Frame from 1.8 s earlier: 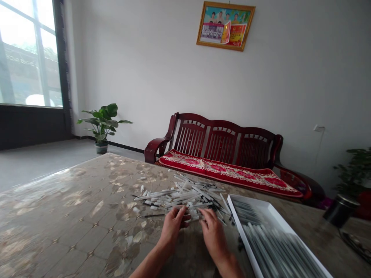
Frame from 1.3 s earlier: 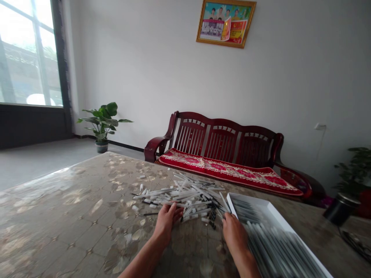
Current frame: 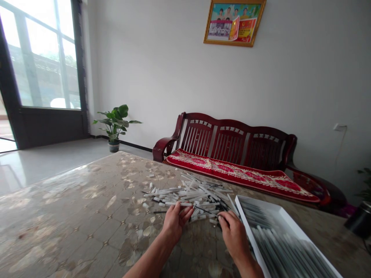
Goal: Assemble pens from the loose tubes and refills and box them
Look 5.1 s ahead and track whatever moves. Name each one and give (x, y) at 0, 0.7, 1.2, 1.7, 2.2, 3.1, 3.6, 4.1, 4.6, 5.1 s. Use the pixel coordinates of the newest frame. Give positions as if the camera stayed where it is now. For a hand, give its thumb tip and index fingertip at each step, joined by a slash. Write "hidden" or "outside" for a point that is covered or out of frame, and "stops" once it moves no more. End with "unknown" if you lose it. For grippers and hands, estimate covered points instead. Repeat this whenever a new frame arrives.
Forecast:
translucent pen barrel: (182, 205) (187, 214) (173, 205) (178, 204) (187, 207) (188, 208) (191, 209) stops
left hand: (181, 202)/(180, 203) (190, 201)/(187, 206) (175, 198)/(173, 200) (180, 200)/(178, 203) (186, 203)/(185, 205) (191, 206)/(189, 206) (196, 205)/(191, 207) stops
right hand: (222, 216)/(217, 217) (213, 218)/(209, 216) (197, 219)/(188, 218) (195, 217)/(188, 215) (202, 210)/(202, 208) (203, 210)/(204, 209) (207, 209)/(203, 217) stops

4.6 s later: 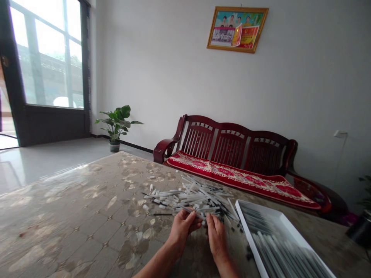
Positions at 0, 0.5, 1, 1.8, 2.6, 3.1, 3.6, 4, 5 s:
translucent pen barrel: (193, 212) (192, 212) (196, 214) (192, 216) (187, 207) (189, 210) (190, 210) (191, 208) (270, 224)
left hand: (198, 210)/(193, 212) (198, 210)/(192, 212) (198, 213)/(194, 213) (195, 209)/(193, 214) (188, 204)/(183, 205) (191, 208)/(188, 209) (191, 209)/(189, 209) (189, 206)/(187, 207) (184, 206)/(183, 201)
right hand: (207, 213)/(203, 223) (206, 214)/(203, 223) (207, 211)/(206, 226) (206, 215)/(203, 219) (206, 218)/(200, 213) (205, 219)/(198, 214) (200, 219)/(197, 223) (200, 214)/(198, 210) (269, 228)/(269, 228)

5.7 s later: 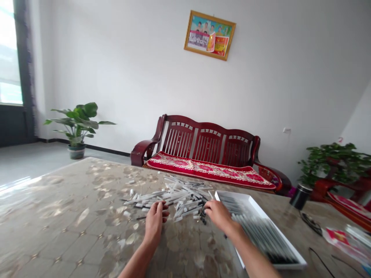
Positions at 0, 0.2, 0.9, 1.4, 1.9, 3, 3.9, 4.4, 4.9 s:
translucent pen barrel: hidden hidden (170, 208) (164, 208) (162, 208) (166, 208) (165, 208) (171, 209) (175, 212)
left hand: (163, 202)/(165, 203) (166, 205)/(167, 205) (181, 211)/(180, 213) (172, 202)/(171, 208) (166, 203)/(167, 206) (168, 203)/(167, 206) (168, 205)/(167, 205) (174, 207)/(173, 208) (180, 210)/(179, 211)
right hand: (207, 209)/(204, 210) (193, 212)/(191, 213) (176, 204)/(174, 204) (200, 208)/(198, 211) (201, 207)/(196, 208) (194, 210)/(190, 213) (205, 220)/(202, 217) (200, 215)/(198, 215) (195, 211)/(194, 210)

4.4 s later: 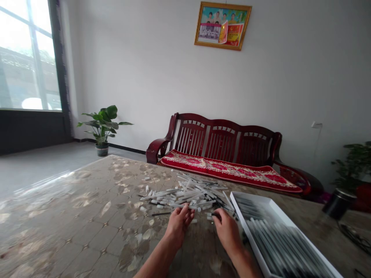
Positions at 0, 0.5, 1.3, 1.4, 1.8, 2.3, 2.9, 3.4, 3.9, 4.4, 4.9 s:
translucent pen barrel: (184, 208) (189, 211) (191, 211) (191, 211) (191, 211) (193, 212) (193, 212) (193, 212) (192, 212) (175, 204) (189, 207)
left hand: (187, 205)/(186, 207) (193, 209)/(192, 210) (195, 210)/(193, 210) (195, 210)/(193, 210) (197, 209)/(194, 209) (199, 210)/(195, 211) (200, 210)/(196, 212) (200, 209)/(196, 212) (200, 210)/(196, 212) (174, 195)/(177, 199) (188, 209)/(191, 205)
right hand: (215, 216)/(212, 216) (209, 212)/(208, 210) (206, 214)/(206, 212) (206, 214)/(206, 212) (206, 213)/(205, 212) (207, 212)/(205, 219) (208, 211)/(206, 222) (206, 212)/(206, 223) (205, 212)/(205, 224) (200, 223)/(192, 215) (209, 218)/(202, 216)

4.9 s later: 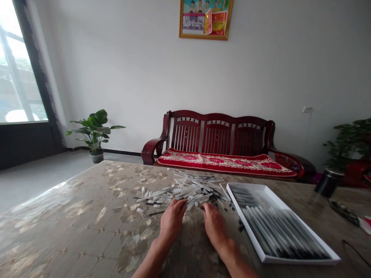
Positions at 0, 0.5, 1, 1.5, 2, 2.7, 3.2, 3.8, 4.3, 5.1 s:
translucent pen barrel: (185, 203) (195, 205) (195, 210) (199, 204) (214, 202) (275, 218) hidden hidden hidden hidden
translucent pen barrel: hidden hidden hidden hidden hidden hidden hidden (186, 204) (182, 205) (173, 204)
left hand: (185, 204)/(188, 201) (189, 208)/(192, 207) (191, 211)/(194, 211) (191, 208)/(194, 206) (197, 208)/(197, 209) (184, 202)/(183, 201) (183, 206)/(185, 204) (192, 204)/(192, 201) (190, 200)/(187, 203) (179, 199)/(175, 200)
right hand: (206, 211)/(200, 210) (209, 205)/(203, 203) (207, 211)/(201, 210) (210, 201)/(205, 200) (217, 193)/(214, 197) (279, 216)/(279, 219) (221, 201)/(216, 200) (200, 205)/(195, 204) (201, 203)/(202, 215) (219, 202)/(215, 200)

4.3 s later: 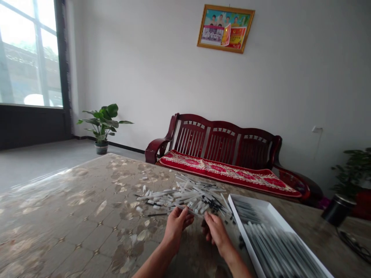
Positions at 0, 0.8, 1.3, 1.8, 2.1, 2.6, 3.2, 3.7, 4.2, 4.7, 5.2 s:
translucent pen barrel: (183, 211) (173, 209) (177, 210) (173, 208) (165, 206) (168, 205) (168, 204) (185, 212) (179, 207) (186, 210) (186, 214)
thin black pen refill: (197, 215) (192, 215) (196, 229) stops
thin black pen refill: hidden hidden hidden hidden (201, 211) (200, 212) (198, 213) (200, 219) hidden hidden hidden
left hand: (192, 206)/(188, 209) (180, 203)/(175, 204) (188, 208)/(183, 211) (178, 206)/(177, 207) (171, 204)/(170, 204) (173, 204)/(171, 204) (172, 203)/(171, 204) (191, 208)/(186, 209) (182, 206)/(180, 207) (187, 208)/(184, 210) (188, 206)/(185, 210)
right hand: (202, 211)/(202, 225) (220, 214)/(216, 211) (224, 216)/(222, 217) (224, 213)/(221, 214) (214, 215)/(212, 217) (214, 217)/(211, 220) (214, 218)/(211, 220) (207, 218)/(205, 222) (222, 227)/(218, 225) (204, 219)/(203, 218) (207, 215)/(206, 215)

